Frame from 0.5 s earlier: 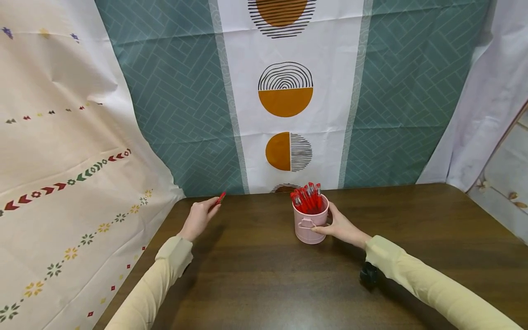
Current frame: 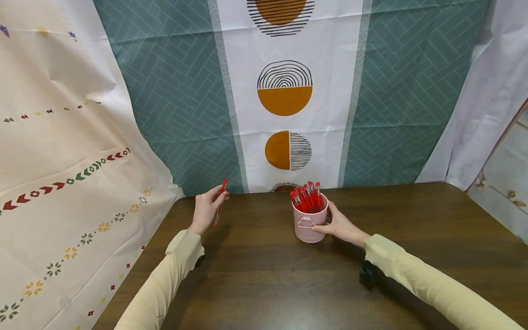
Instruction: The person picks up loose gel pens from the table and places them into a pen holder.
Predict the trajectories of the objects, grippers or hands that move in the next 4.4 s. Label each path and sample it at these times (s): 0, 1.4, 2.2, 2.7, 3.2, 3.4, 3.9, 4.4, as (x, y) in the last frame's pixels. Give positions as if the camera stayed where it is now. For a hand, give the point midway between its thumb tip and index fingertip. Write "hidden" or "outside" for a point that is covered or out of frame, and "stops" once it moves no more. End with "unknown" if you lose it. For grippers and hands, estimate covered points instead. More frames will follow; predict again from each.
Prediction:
red gel pen: (220, 203) (258, 183) (287, 178) (305, 182) (312, 187) (313, 190) (316, 192) hidden
left hand: (225, 191) (256, 169) (284, 164) (305, 171) (312, 172) (314, 173) (321, 178) unknown

